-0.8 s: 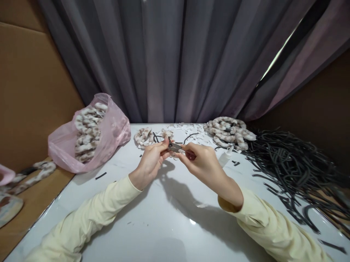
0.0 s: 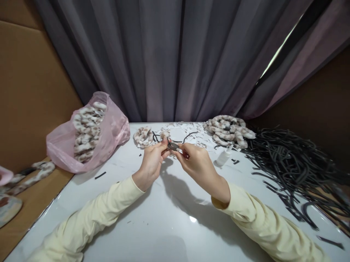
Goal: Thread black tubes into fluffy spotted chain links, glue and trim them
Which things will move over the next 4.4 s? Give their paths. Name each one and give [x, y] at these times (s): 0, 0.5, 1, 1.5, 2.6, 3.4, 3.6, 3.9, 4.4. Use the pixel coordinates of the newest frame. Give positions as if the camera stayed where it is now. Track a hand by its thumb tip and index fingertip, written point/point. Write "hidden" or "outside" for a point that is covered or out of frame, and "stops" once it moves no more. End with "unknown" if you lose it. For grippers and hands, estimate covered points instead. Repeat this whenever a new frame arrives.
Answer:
pink-handled thread snips: [179, 149] [183, 147] [180, 150] [182, 138] [181, 137] [182, 135] [182, 135] [179, 132] [184, 134]
fluffy spotted chain link: [165, 137] [167, 139] [166, 136] [166, 127] [164, 133] [164, 132] [164, 131] [162, 129] [167, 133]
left hand: [170, 138]/[172, 142] [169, 136]/[171, 140] [171, 138]/[172, 143] [168, 123]/[173, 128] [169, 126]/[172, 131] [169, 125]/[172, 128] [171, 125]/[172, 128] [169, 122]/[171, 125] [168, 124]/[172, 128]
right hand: [178, 151]/[180, 155] [180, 150]/[186, 152] [179, 152]/[182, 157] [176, 140]/[186, 146] [176, 139]/[190, 145] [177, 138]/[189, 145] [177, 137]/[186, 144] [174, 134]/[183, 141] [179, 136]/[191, 143]

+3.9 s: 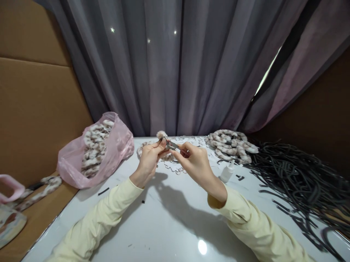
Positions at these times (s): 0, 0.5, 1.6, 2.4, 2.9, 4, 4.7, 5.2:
left hand: [169, 139]/[171, 142] [169, 141]/[172, 144] [165, 138]/[170, 141] [165, 139]/[171, 142] [163, 139]/[167, 142] [168, 139]/[172, 140] [161, 137]/[166, 140] [154, 134]/[165, 136]
right hand: [174, 151]/[183, 157] [178, 152]/[190, 160] [178, 153]/[189, 161] [177, 154]/[187, 161] [174, 154]/[182, 162] [174, 151]/[180, 157] [177, 152]/[186, 159] [178, 153]/[186, 159]

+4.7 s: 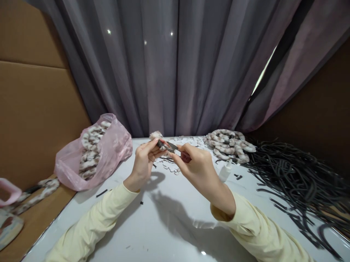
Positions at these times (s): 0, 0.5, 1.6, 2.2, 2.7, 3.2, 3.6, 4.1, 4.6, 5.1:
pink-handled thread snips: [178, 151] [179, 151] [195, 155] [230, 148] [287, 146] [343, 144] [266, 198] [256, 194] [255, 202] [255, 202]
fluffy spotted chain link: [157, 142] [159, 144] [166, 164] [164, 175] [225, 119] [242, 140] [242, 140] [242, 140] hidden hidden
fluffy spotted chain link: [144, 151] [144, 151] [144, 151] [144, 151] [144, 151] [144, 151] [144, 151] [144, 151] [144, 151] [139, 159]
fluffy spotted chain link: hidden hidden hidden hidden hidden [145, 156] [145, 156] [145, 156] [145, 156] [136, 162]
left hand: [158, 138]/[163, 141] [151, 135]/[162, 137] [159, 148]/[157, 156] [157, 152]/[151, 156] [230, 110]/[223, 114] [169, 184]/[173, 190] [121, 209]/[133, 205] [123, 207]/[132, 196] [124, 202]/[134, 194] [122, 206]/[133, 194]
right hand: [174, 153]/[183, 160] [174, 153]/[183, 159] [190, 160]/[206, 165] [218, 154]/[229, 156] unknown

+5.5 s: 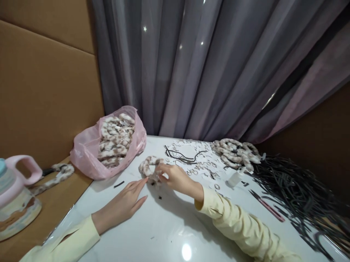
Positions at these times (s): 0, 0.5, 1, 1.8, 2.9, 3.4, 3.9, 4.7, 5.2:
fluffy spotted chain link: [153, 168] [153, 169] [153, 169] [153, 169] [153, 169] [152, 162] [173, 188] [168, 194] [173, 196]
thin black tube: [185, 156] [189, 157] [191, 147] [186, 159] [199, 176] [228, 177] [193, 190] [205, 218] [178, 187]
bunch of thin black tubes: [183, 161] [193, 159] [193, 157] [187, 171] stops
left hand: [145, 195]/[150, 179] [141, 190]/[149, 183] [140, 191]/[149, 186] [140, 192]/[149, 186] [146, 171]/[147, 171] [155, 159]/[157, 147] [180, 176]/[180, 165] [168, 187]/[181, 177] [183, 182]/[186, 186]
right hand: [162, 173]/[157, 170] [165, 152]/[165, 149] [182, 140]/[182, 138] [187, 159]/[187, 157] [208, 174]/[204, 180] [239, 163]/[223, 166] [182, 174]/[184, 180] [187, 200]/[178, 206] [192, 185]/[186, 192]

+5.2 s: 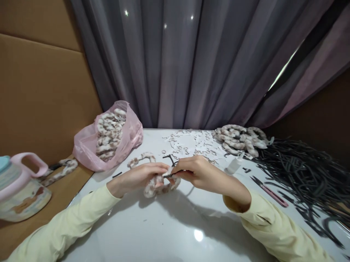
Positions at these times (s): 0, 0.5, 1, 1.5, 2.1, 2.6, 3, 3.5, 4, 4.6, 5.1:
fluffy spotted chain link: [161, 183] [161, 185] [162, 186] [169, 182] [174, 181] [160, 179] [162, 173] [168, 169] [168, 174] [167, 178] [173, 188]
thin black tube: [171, 175] [171, 176] [172, 177] [173, 177] [185, 178] [166, 166] [167, 165] [167, 163] [167, 175] [167, 175] [171, 173]
left hand: [169, 170]/[173, 173] [171, 165]/[178, 177] [178, 181]/[180, 177] [168, 181]/[175, 163] [164, 183]/[172, 182] [162, 172]/[159, 167] [164, 166]/[161, 164] [162, 171]/[164, 174] [162, 176]/[160, 180] [162, 178]/[161, 180] [164, 192]/[164, 196]

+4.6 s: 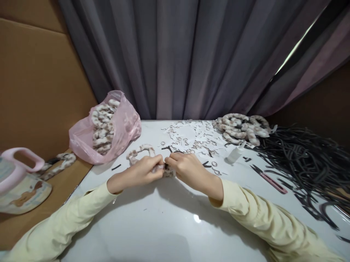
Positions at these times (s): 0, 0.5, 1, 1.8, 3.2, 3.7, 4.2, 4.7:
fluffy spotted chain link: [166, 170] [172, 179] [169, 174] [163, 174] [160, 167] [162, 170] [164, 162] [161, 161]
thin black tube: [166, 166] [170, 164] [172, 167] [176, 156] [158, 151] [164, 158] [165, 156] [164, 153]
left hand: [160, 169]/[160, 171] [163, 183]/[162, 186] [166, 177]/[169, 176] [165, 161]/[163, 160] [158, 152]/[157, 154] [162, 155]/[161, 157] [161, 163]/[160, 160] [160, 163]/[159, 157]
right hand: [174, 163]/[170, 167] [174, 173]/[171, 178] [179, 161]/[166, 162] [185, 153]/[172, 153] [168, 159]/[162, 155] [167, 162]/[167, 167] [168, 162]/[171, 171] [168, 159]/[164, 152]

